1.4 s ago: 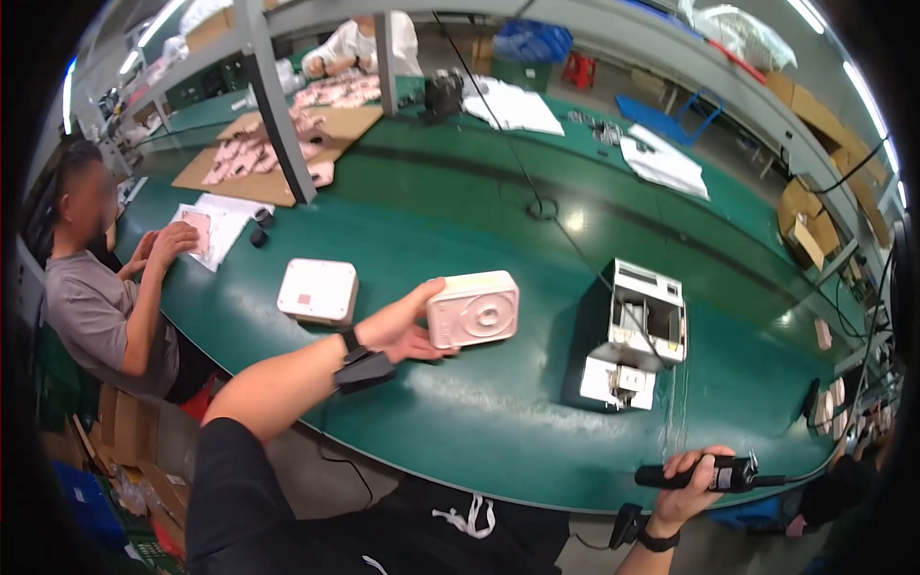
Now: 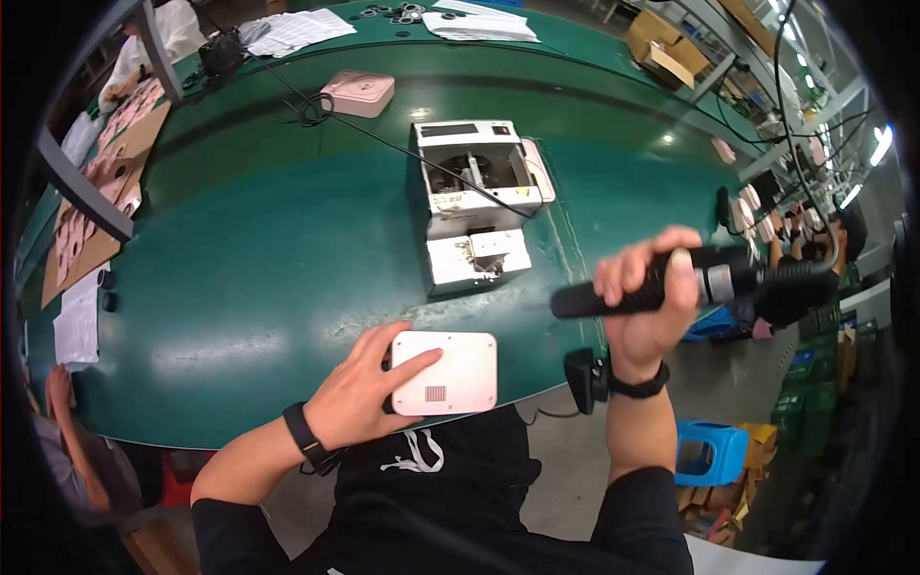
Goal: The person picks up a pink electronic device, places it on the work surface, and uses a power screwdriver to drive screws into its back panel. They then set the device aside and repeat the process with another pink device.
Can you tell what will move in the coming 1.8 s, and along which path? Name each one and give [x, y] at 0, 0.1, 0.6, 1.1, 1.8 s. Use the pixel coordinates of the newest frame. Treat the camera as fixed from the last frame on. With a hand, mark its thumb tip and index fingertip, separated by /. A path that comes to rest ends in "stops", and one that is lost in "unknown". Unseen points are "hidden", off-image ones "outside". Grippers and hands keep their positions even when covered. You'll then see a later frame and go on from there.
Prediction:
pink electronic device: [443, 372] [468, 368] [450, 340] [452, 339] [468, 337]
black power screwdriver: [664, 283] [662, 246] [611, 224] [602, 255] [604, 202]
left hand: [414, 417]/[432, 352] [438, 407]/[464, 346] [434, 387]/[452, 322] [437, 385]/[455, 321] [452, 382]/[472, 320]
right hand: [677, 251]/[660, 240] [670, 211]/[649, 202] [592, 184]/[580, 184] [595, 228]/[584, 225] [607, 168]/[585, 167]

